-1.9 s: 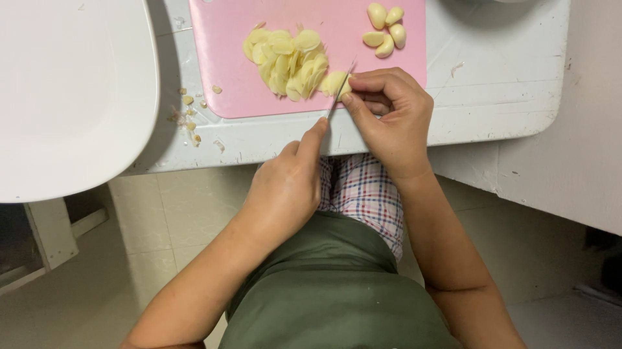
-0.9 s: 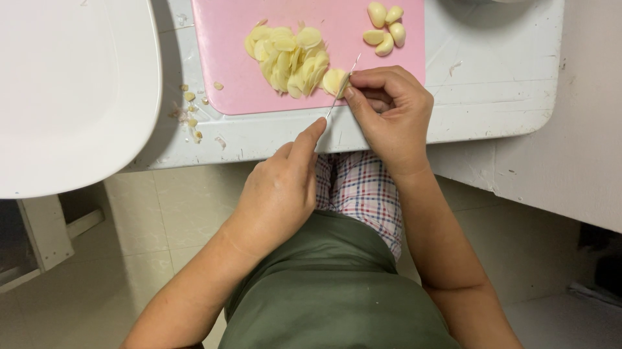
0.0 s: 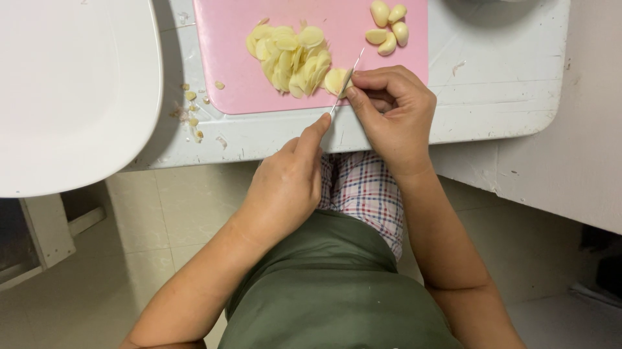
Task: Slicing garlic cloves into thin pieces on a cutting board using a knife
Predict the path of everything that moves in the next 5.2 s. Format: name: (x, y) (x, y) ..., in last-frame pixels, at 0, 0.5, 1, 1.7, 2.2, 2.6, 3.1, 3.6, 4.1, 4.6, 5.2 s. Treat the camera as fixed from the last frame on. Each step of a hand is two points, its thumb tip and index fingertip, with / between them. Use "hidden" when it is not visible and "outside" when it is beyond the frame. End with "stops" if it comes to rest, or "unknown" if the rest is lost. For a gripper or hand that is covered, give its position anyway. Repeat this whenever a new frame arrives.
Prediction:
left hand: (313, 152)/(327, 119) (311, 159)/(325, 123) (310, 161)/(326, 120) (309, 157)/(323, 119) (310, 161)/(324, 126) (315, 153)/(328, 119) (315, 159)/(327, 122) (309, 167)/(324, 127) (311, 159)/(327, 117) (309, 153)/(321, 119) (311, 163)/(324, 125)

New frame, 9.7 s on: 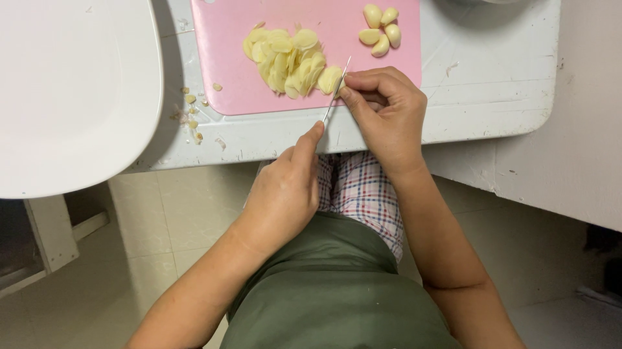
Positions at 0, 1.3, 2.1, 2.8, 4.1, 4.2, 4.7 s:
small kitchen knife: (329, 106) (331, 106) (325, 104) (318, 105) (321, 102) (319, 96) (325, 96)
plump garlic clove: (393, 35) (393, 35) (393, 35) (393, 35) (393, 35) (393, 35) (403, 50)
left hand: (311, 158)/(321, 123) (313, 161)/(321, 126) (296, 156)/(311, 117) (283, 156)/(301, 118) (288, 154)/(304, 113) stops
right hand: (345, 87)/(349, 79) (345, 87)/(348, 79) (339, 94)/(352, 78) (342, 98)/(353, 73) outside outside (405, 58)/(409, 31)

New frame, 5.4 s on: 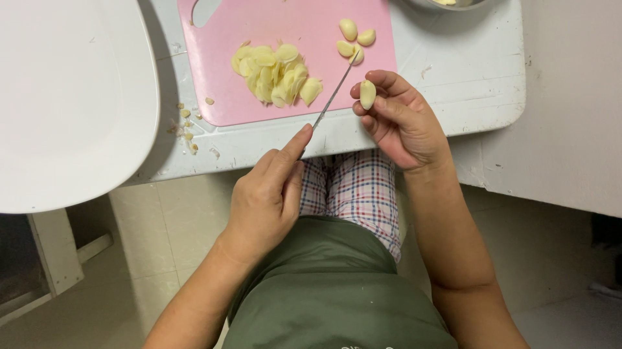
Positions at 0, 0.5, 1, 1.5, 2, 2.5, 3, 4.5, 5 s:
small kitchen knife: (324, 111) (322, 114) (316, 108) (338, 126) (342, 134) (344, 132) (346, 132) (336, 124) (337, 130)
plump garlic clove: (367, 94) (363, 94) (351, 108) (339, 116) (343, 118) (345, 118) (350, 118) (349, 127) (348, 128)
left hand: (294, 167)/(306, 131) (295, 168)/(305, 133) (308, 140)/(309, 114) (315, 154)/(317, 142) (320, 152)/(326, 116) (323, 153)/(332, 118) (324, 153)/(338, 122) (314, 150)/(334, 124) (318, 157)/(336, 126)
right hand: (373, 102)/(369, 79) (368, 104)/(364, 79) (357, 115)/(353, 103) (348, 124)/(347, 106) (351, 131)/(348, 106) (349, 136)/(346, 111) (349, 140)/(353, 123) (356, 133)/(353, 117) (358, 132)/(353, 120)

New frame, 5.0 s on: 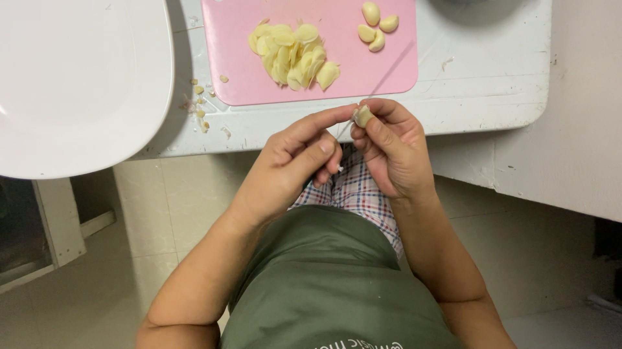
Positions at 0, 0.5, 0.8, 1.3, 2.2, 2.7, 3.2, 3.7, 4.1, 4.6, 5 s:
small kitchen knife: (354, 115) (364, 122) (360, 119) (349, 117) (360, 127) (361, 127) (360, 126) (362, 125) (352, 124) (357, 130) (345, 121)
left hand: (332, 142)/(352, 111) (337, 148)/(358, 111) (335, 144)/(355, 111) (332, 142)/(351, 114) (335, 151)/(354, 113) (334, 152)/(354, 114) (337, 150)/(356, 114) (335, 151)/(357, 117) (327, 146)/(349, 111) (322, 155)/(352, 118) (326, 142)/(346, 116)
right hand: (373, 121)/(368, 108) (366, 127)/(372, 107) (365, 129)/(373, 109) (367, 127)/(367, 109) (364, 124)/(361, 106) (361, 128)/(362, 107) stops

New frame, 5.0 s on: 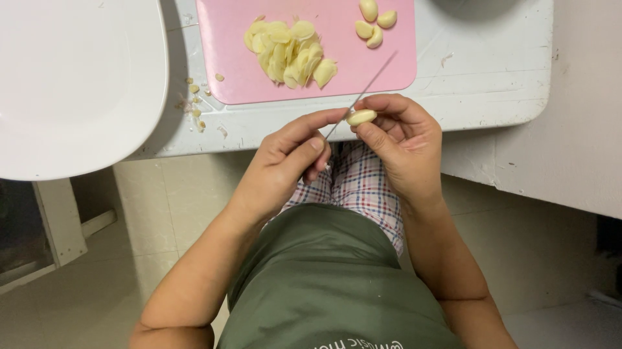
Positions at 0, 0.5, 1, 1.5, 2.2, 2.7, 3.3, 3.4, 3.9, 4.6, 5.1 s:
small kitchen knife: (343, 118) (336, 119) (355, 133) (352, 130) (263, 126) (198, 118) (193, 105) (206, 92) (320, 106) (315, 104) (324, 112)
plump garlic clove: (362, 117) (366, 118) (361, 114) (359, 114) (356, 118) (343, 125) (354, 108) (363, 98) (348, 76) (351, 73) (356, 76)
left hand: (323, 140)/(344, 113) (318, 140)/(338, 112) (329, 157)/(349, 119) (325, 153)/(347, 121) (256, 133)/(265, 93) (184, 132)/(184, 120) (203, 122)/(184, 94) (211, 129)/(200, 94) (304, 159)/(310, 118) (297, 159)/(304, 118) (299, 161)/(313, 122)
right hand: (359, 126)/(367, 105) (372, 123)/(374, 104) (366, 123)/(366, 99) (364, 127)/(365, 104) (362, 126)/(358, 96) (345, 138)/(364, 79) (354, 118)/(354, 91) (361, 106)/(362, 84) (347, 80)/(350, 61) (353, 79)/(351, 70) (361, 78)/(358, 70)

